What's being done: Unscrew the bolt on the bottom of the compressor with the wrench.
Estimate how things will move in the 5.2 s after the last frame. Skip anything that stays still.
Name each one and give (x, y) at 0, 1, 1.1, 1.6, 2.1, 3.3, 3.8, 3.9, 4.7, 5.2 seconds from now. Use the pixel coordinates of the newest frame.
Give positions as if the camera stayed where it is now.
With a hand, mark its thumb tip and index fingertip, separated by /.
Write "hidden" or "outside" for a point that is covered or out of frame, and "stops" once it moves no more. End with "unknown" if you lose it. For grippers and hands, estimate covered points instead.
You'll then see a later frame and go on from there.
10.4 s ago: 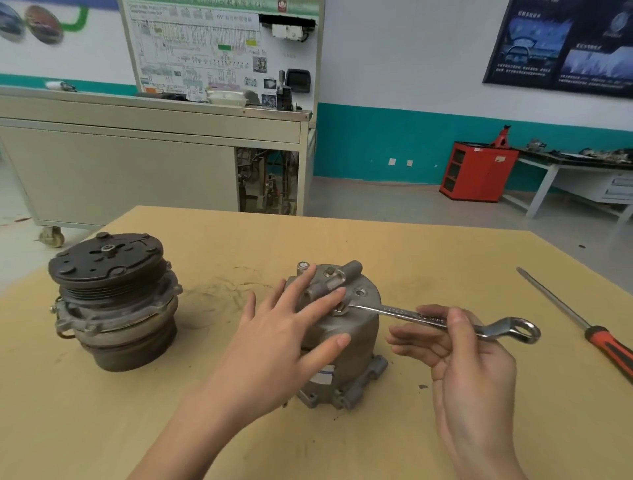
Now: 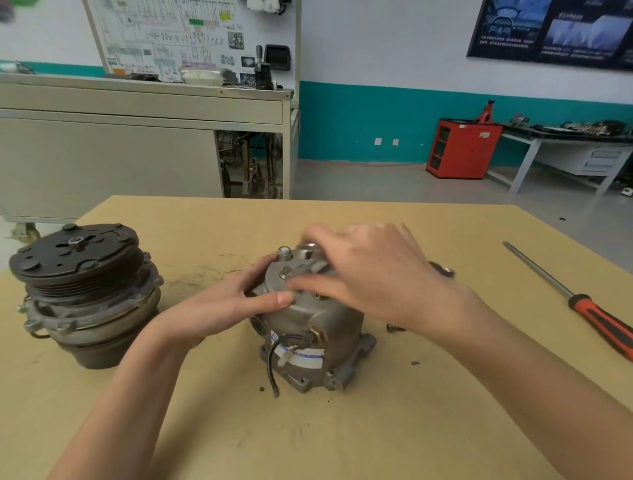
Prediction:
silver compressor housing: (315, 322) (317, 316) (318, 315) (319, 312) (308, 317) (319, 339) (324, 332) (335, 328) (335, 334) (336, 337)
offset ring wrench: (381, 259) (441, 307) (440, 309) (447, 293) (478, 276) (433, 269) (438, 331) (435, 338) (376, 358) (457, 333)
brass-colored hex bolt: (285, 272) (285, 272) (285, 272) (285, 272) (285, 272) (285, 272) (285, 272) (285, 272) (358, 292) (358, 294)
left hand: (304, 296)/(291, 253) (296, 308)/(291, 242) (297, 324)/(293, 236) (352, 319)/(272, 250) (311, 309)/(333, 240) (356, 280)/(348, 251) (355, 317)/(323, 249) (364, 308)/(317, 255) (344, 317)/(339, 270) (370, 332)/(345, 279)
right hand: (274, 278)/(297, 255) (417, 300)/(424, 305) (418, 299)/(424, 305) (429, 284)/(434, 289) (448, 263)/(450, 283) (426, 259)/(387, 261) (417, 295)/(388, 309) (403, 297)/(377, 302) (341, 310)/(363, 330) (416, 302)/(392, 306)

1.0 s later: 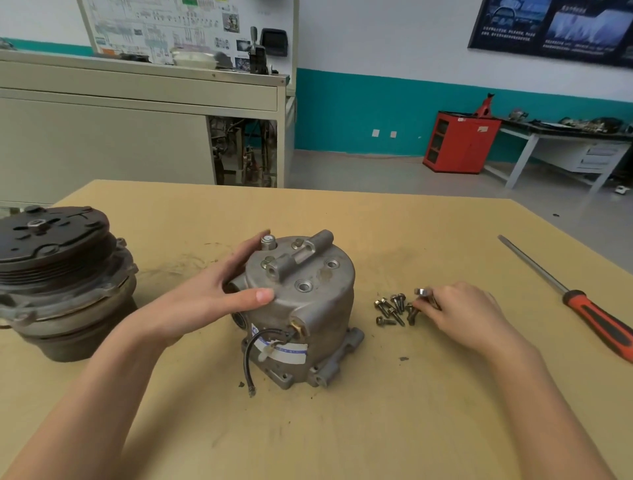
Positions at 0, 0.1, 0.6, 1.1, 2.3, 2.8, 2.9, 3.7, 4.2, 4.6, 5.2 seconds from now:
silver compressor housing: (300, 309) (300, 309) (302, 305) (291, 310) (299, 334) (306, 327) (318, 322) (318, 329) (318, 332) (325, 332) (323, 335)
offset ring wrench: (433, 301) (431, 303) (440, 287) (472, 269) (424, 260) (427, 328) (424, 336) (360, 355) (449, 330) (371, 230) (401, 206)
brass-colored hex bolt: (267, 263) (267, 263) (267, 263) (267, 263) (267, 263) (267, 263) (267, 263) (341, 284) stops
left hand: (276, 300)/(274, 230) (276, 318)/(277, 223) (337, 313)/(253, 237) (293, 301)/(321, 229) (341, 271)/(334, 240) (339, 312)/(308, 238) (349, 301)/(302, 244) (326, 310)/(324, 260) (354, 327)/(331, 270) stops
right hand: (409, 293)/(416, 298) (410, 293)/(416, 299) (421, 277)/(427, 283) (441, 255)/(443, 276) (417, 248)/(375, 251) (406, 289)/(374, 303) (390, 290)/(363, 295) (323, 304)/(348, 325) (405, 296)/(380, 300) (366, 205)/(359, 216) (422, 188)/(405, 193)

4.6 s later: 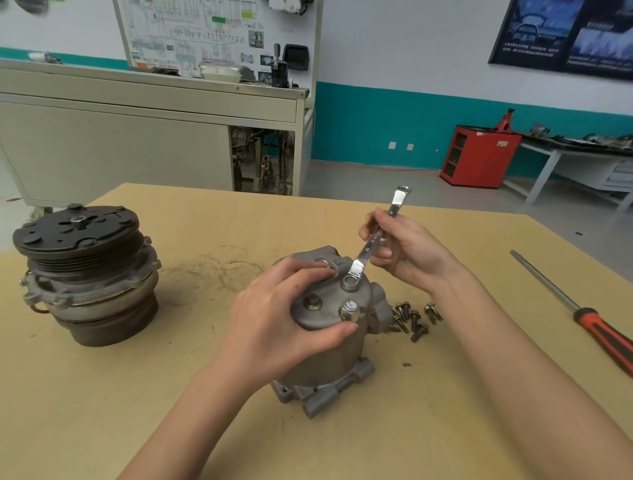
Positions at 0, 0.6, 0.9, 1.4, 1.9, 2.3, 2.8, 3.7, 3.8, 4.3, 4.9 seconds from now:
silver compressor housing: (328, 329) (326, 330) (316, 326) (316, 327) (318, 329) (319, 332) (318, 332) stops
offset ring wrench: (377, 237) (407, 215) (464, 281) (381, 345) (441, 285) (375, 232) (411, 227) (392, 342) (406, 339) (370, 235) (386, 320)
left hand: (358, 321)/(338, 273) (359, 324)/(339, 275) (312, 309)/(311, 249) (315, 300)/(319, 266) (313, 297)/(316, 268) (309, 298)/(314, 269) stops
right hand: (373, 213)/(366, 223) (428, 199)/(411, 203) (439, 262)/(405, 265) (351, 325)/(349, 311) (440, 273)/(412, 279) (377, 210)/(367, 221) (425, 209)/(408, 216) (363, 325)/(369, 302) (382, 324)/(374, 307) (371, 217)/(361, 222) (359, 303)/(371, 299)

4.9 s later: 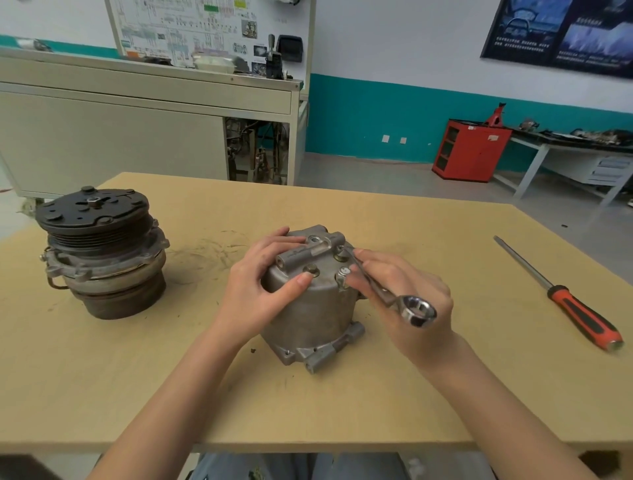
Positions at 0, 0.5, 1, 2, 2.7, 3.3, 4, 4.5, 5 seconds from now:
offset ring wrench: (376, 284) (400, 237) (389, 213) (426, 257) (406, 235) (375, 294) (406, 239) (390, 189) (367, 290)
right hand: (352, 267)/(363, 269) (400, 230)/(395, 232) (400, 192)/(384, 205) (412, 249)/(392, 250) (382, 225)/(369, 221) (358, 277)/(358, 263) (401, 237)/(397, 234) (395, 173)/(379, 185) (347, 266)/(356, 261)

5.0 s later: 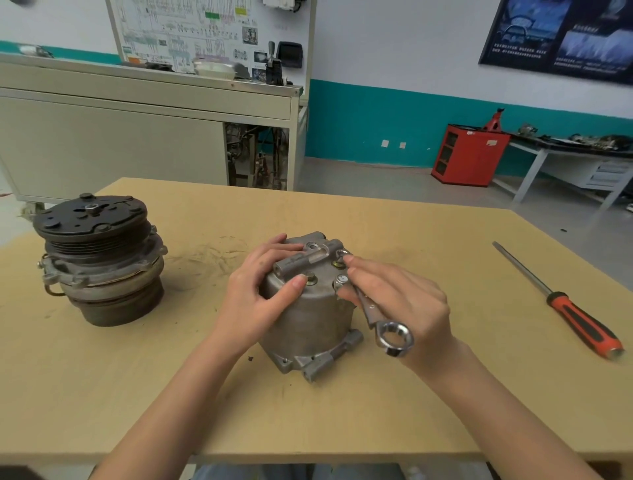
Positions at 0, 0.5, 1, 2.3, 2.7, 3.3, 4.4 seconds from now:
offset ring wrench: (365, 299) (419, 253) (399, 191) (400, 191) (362, 299) (358, 225) (418, 274)
right hand: (344, 274)/(354, 269) (403, 244)/(394, 246) (403, 178)/(388, 185) (405, 178)/(386, 186) (341, 279)/(350, 270) (359, 213)/(351, 213) (386, 256)/(373, 259)

